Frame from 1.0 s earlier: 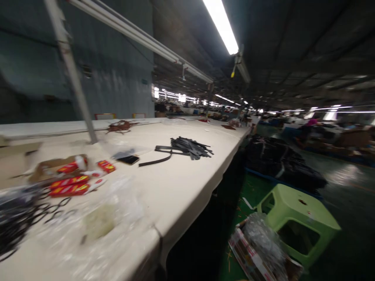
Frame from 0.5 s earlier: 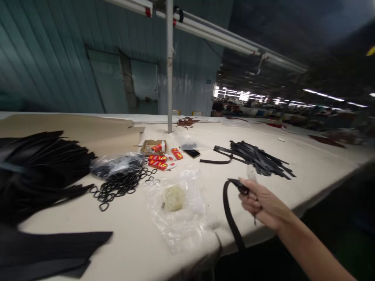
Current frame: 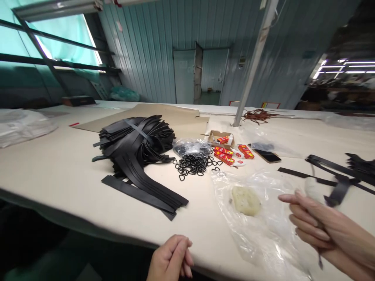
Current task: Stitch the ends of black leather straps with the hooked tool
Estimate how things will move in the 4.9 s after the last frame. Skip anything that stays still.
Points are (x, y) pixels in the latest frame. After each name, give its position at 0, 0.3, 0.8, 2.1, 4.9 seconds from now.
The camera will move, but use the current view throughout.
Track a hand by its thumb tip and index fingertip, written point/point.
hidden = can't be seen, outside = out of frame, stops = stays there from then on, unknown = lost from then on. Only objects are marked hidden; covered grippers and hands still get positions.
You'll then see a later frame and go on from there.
white-handled hooked tool: (313, 192) (215, 188) (182, 193) (183, 190) (226, 198)
right hand: (298, 192)/(284, 202) (202, 194)/(207, 204) (180, 200)/(184, 198) (180, 199)/(183, 194) (205, 193)/(206, 199)

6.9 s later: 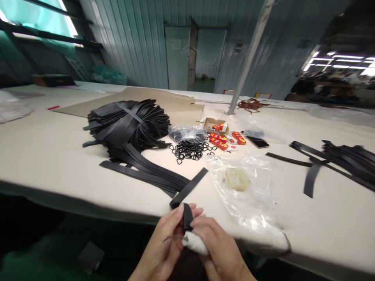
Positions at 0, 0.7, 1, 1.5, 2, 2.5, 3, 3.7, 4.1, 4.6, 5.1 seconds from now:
white-handled hooked tool: (195, 243) (201, 225) (195, 238) (189, 218) (194, 218) (200, 225) outside outside outside (216, 227) (214, 223)
black leather strap: (185, 193) (180, 202) (175, 202) (179, 203) (182, 202) (186, 202) (197, 208) (200, 209) (200, 208) (199, 205) (198, 204)
left hand: (185, 206)/(195, 208) (189, 244)/(196, 222) (180, 225)/(188, 218) (185, 235)/(192, 224) (188, 236)/(192, 224) (190, 234)/(196, 238) (200, 243)/(204, 234) (203, 243)/(209, 240) (205, 245)/(207, 240) (203, 236)/(196, 215) (201, 238)/(210, 233)
right hand: (203, 237)/(191, 227) (194, 232)/(194, 234) (188, 243)/(182, 238) (185, 224)/(188, 230) (183, 222)/(190, 232) (191, 230)/(191, 233) (209, 257)/(201, 253) (218, 260)/(205, 255) (215, 259)/(203, 253) (202, 229)/(204, 242) (198, 230)/(200, 241)

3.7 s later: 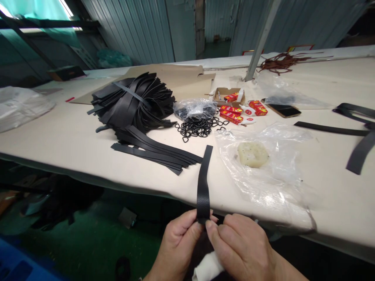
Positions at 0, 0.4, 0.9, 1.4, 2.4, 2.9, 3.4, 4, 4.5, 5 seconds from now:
white-handled hooked tool: (209, 267) (206, 265) (221, 205) (218, 201) (335, 155) (305, 157) (300, 146) (353, 178) (333, 202) (309, 203)
black leather strap: (203, 186) (203, 185) (202, 182) (201, 181) (188, 159) (203, 161) (218, 162) (216, 170) (226, 182) (228, 182)
black D-ring: hidden hidden hidden hidden (195, 187) (209, 189) (224, 190) hidden hidden hidden
left hand: (206, 219)/(213, 216) (207, 221)/(212, 216) (206, 212)/(200, 191) (202, 215)/(214, 210) (191, 177)/(190, 172) unknown
right hand: (219, 239)/(206, 232) (217, 238)/(203, 230) (205, 206)/(208, 218) (200, 207)/(204, 216) (324, 148)/(298, 149) (287, 152)/(279, 157) (286, 136)/(281, 146) (351, 159)/(313, 171) (329, 184)/(291, 193) (309, 188)/(278, 195)

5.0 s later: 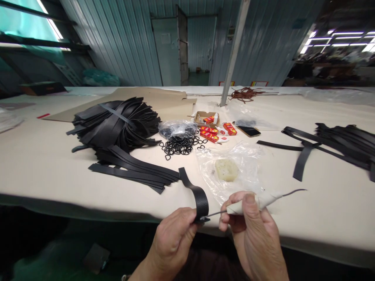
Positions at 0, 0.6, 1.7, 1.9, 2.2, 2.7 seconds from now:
white-handled hooked tool: (249, 205) (237, 210) (222, 199) (206, 204) (205, 207) (197, 222)
black leather strap: (199, 195) (195, 197) (190, 192) (191, 194) (191, 195) (188, 195)
left hand: (196, 223)/(208, 216) (200, 220)/(209, 220) (194, 215)/(199, 213) (197, 220)/(201, 207) (196, 222)/(200, 209) (192, 234)/(198, 228)
right hand: (247, 193)/(233, 202) (232, 201)/(223, 209) (210, 198)/(208, 209) (198, 205)/(201, 222) (194, 209)/(199, 223) (193, 222)/(202, 234)

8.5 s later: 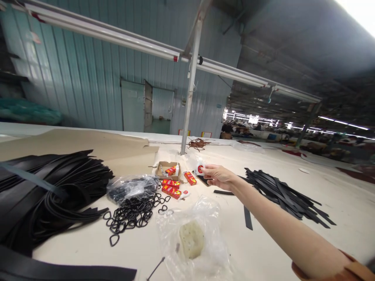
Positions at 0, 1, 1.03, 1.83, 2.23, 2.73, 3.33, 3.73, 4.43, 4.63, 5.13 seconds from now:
small white glue bottle: (200, 169) (222, 236) (220, 236) (210, 233) (206, 232) (204, 234) (208, 231) (212, 233) (210, 234) (208, 235) (207, 235)
right hand: (202, 170)/(202, 171) (216, 238)/(218, 244) (215, 238)/(217, 243) (210, 234)/(211, 236) (207, 232)/(208, 236) (206, 235)/(208, 238) (205, 231)/(209, 238) (208, 231)/(212, 238) (208, 234)/(210, 239) (207, 235)/(209, 241) (206, 235)/(208, 242)

